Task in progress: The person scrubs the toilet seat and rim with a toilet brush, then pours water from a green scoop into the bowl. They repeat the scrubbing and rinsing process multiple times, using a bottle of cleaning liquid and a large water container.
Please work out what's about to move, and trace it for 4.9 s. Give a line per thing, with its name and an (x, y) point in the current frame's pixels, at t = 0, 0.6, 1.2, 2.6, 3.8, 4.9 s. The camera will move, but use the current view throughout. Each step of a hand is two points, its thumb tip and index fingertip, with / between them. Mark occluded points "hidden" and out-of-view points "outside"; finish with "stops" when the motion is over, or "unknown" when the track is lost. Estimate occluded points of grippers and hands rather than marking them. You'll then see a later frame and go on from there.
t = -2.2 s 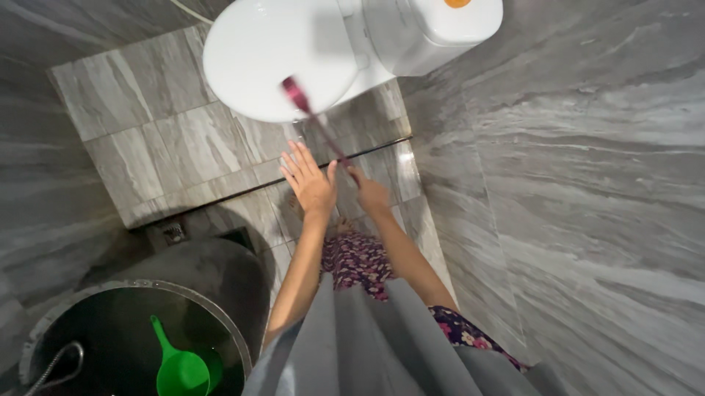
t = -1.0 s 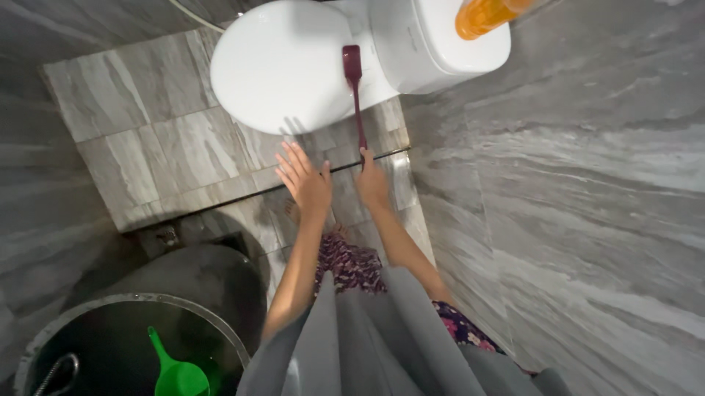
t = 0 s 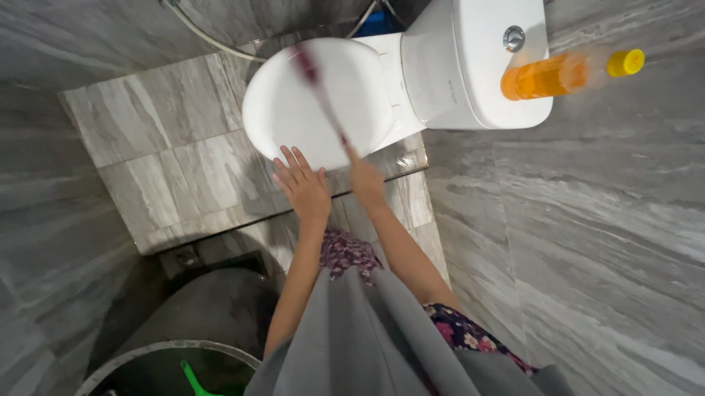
maroon toilet brush: (328, 108) (332, 99) (356, 128) (382, 143) (367, 93) (365, 146)
left hand: (323, 168)/(292, 149) (316, 177)/(284, 160) (349, 194)/(322, 177) (388, 180)/(366, 161) (367, 190)/(358, 166) (368, 200)/(356, 176)
right hand: (356, 165)/(349, 144) (356, 158)/(350, 139) (379, 194)/(373, 175) (401, 207)/(398, 192) (388, 155)/(385, 136) (391, 209)/(385, 193)

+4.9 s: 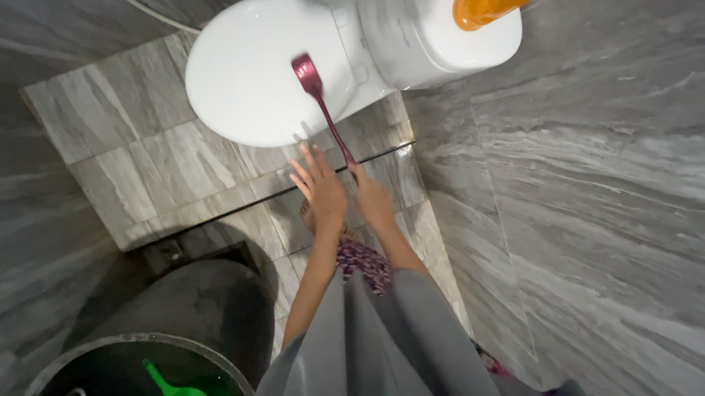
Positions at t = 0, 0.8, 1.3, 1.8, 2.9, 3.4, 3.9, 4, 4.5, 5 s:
maroon toilet brush: (328, 117) (364, 80) outside outside outside outside outside stops
left hand: (331, 175)/(314, 147) (317, 162)/(292, 126) (444, 78)/(430, 4) (449, 34)/outside (447, 70)/(429, 28) (437, 67)/(417, 22) (362, 149)/(322, 124) (333, 200)/(277, 185) outside outside
right hand: (360, 184)/(353, 167) (385, 167)/(388, 135) (514, 101)/(542, 64) (543, 29)/outside (482, 59)/(515, 16) (508, 52)/(535, 1) (395, 129)/(381, 88) (340, 204)/(312, 182) outside (238, 382)/(227, 385)

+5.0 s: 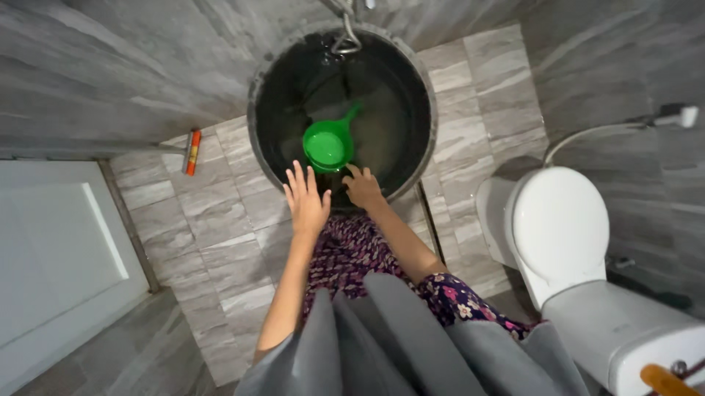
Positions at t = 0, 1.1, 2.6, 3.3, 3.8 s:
green plastic water scoop: (328, 143) (346, 119) (490, 245) (545, 257) (589, 262)
left hand: (329, 193)/(308, 169) (290, 156)/(285, 132) (464, 230)/(479, 196) (540, 253)/(556, 220) (576, 260)/(594, 229)
right hand: (347, 190)/(343, 180) (363, 140)/(365, 136) (478, 268)/(466, 272) (520, 269)/(507, 276) (556, 267)/(546, 266)

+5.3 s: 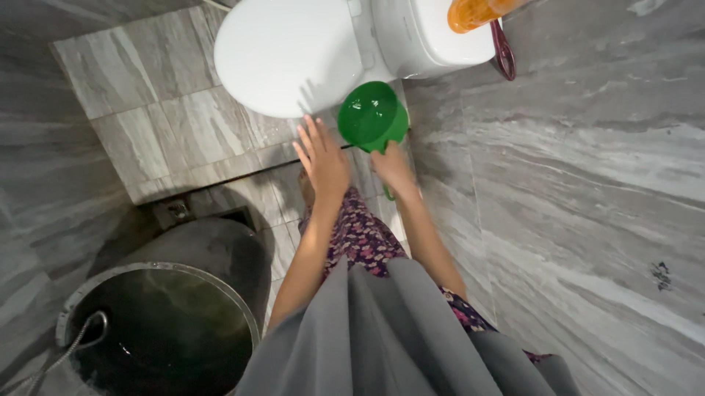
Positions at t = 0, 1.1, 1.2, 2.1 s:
green plastic water scoop: (373, 118) (387, 86) (391, 76) (246, 194)
left hand: (336, 147)/(318, 120) (340, 117)/(334, 85) (344, 118)/(334, 89) (271, 233)/(232, 236)
right hand: (376, 150)/(382, 142) (365, 117)/(379, 103) (364, 118)/(377, 98) (272, 233)/(272, 212)

